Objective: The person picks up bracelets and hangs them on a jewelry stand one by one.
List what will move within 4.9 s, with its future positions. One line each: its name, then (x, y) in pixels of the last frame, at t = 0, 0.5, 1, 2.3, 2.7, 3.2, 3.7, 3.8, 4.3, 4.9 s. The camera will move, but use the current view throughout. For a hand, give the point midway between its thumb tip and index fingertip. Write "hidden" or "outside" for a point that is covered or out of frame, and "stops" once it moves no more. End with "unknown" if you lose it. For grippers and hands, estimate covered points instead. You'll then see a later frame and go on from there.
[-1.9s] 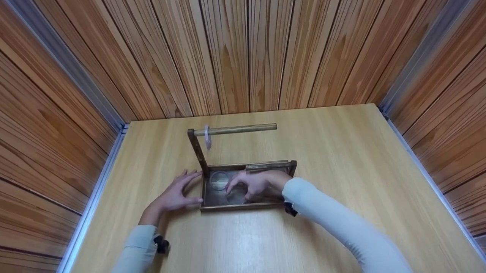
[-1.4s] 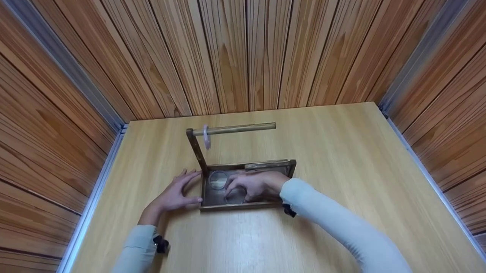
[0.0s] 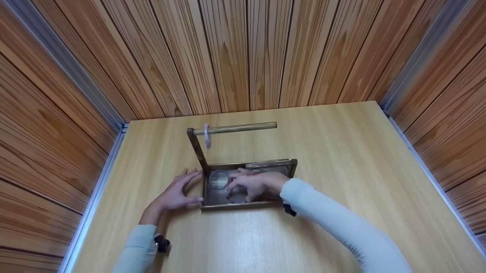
thin pale purple bracelet: (238, 194) (238, 191) (236, 189) (247, 195) (252, 196) (258, 197) (267, 197) (268, 197) (275, 195) (279, 190)
right hand: (242, 201) (241, 197) (238, 198) (247, 203) (253, 203) (258, 204) (266, 204) (268, 203) (275, 201) (280, 197)

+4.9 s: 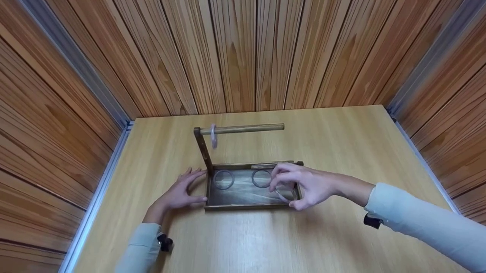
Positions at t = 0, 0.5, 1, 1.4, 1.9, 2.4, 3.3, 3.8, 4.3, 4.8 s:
thin pale purple bracelet: (285, 193) (288, 183) (291, 172) (292, 163) (294, 153) (295, 140) (287, 131) (281, 129) (276, 126) (271, 124)
right hand: (285, 199) (289, 188) (291, 175) (292, 165) (295, 154) (296, 142) (288, 132) (282, 130) (277, 126) (272, 126)

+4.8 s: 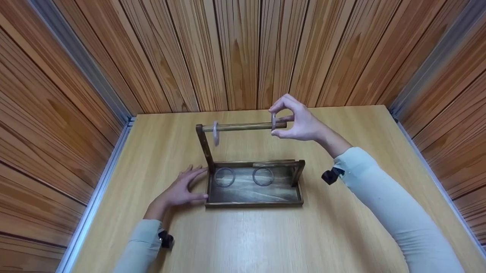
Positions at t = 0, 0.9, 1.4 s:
thin pale purple bracelet: (273, 122) (264, 124) (257, 125)
right hand: (275, 124) (265, 124) (258, 126)

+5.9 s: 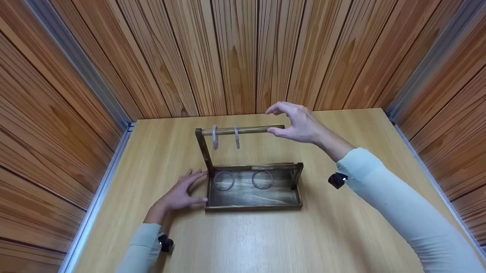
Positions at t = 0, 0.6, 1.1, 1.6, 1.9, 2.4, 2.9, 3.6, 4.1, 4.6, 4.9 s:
right hand: (271, 123) (289, 123) (301, 123) (308, 136) (312, 145) (310, 164) (306, 179) (303, 193) (301, 194) stops

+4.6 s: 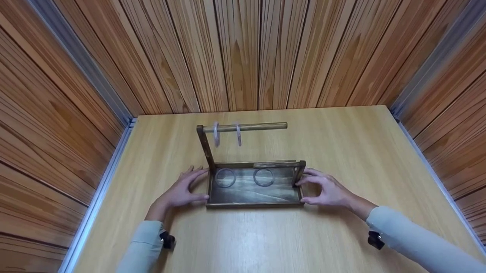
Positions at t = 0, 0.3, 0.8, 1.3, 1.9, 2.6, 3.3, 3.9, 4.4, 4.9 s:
left hand: (212, 183) (213, 183) (213, 183) (212, 184) (221, 186) (231, 186) (237, 190) (239, 188) (239, 189) (242, 186)

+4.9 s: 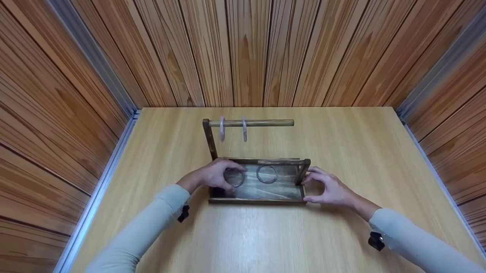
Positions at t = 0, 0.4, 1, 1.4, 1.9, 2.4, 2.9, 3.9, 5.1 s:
thin translucent gray bracelet: (235, 178) (235, 177) (238, 179) (238, 180) (237, 182) (239, 184) (238, 180) (241, 175) (248, 172)
left hand: (244, 182) (245, 180) (246, 180) (247, 182) (246, 186) (245, 188) (245, 185) (250, 178) (259, 172)

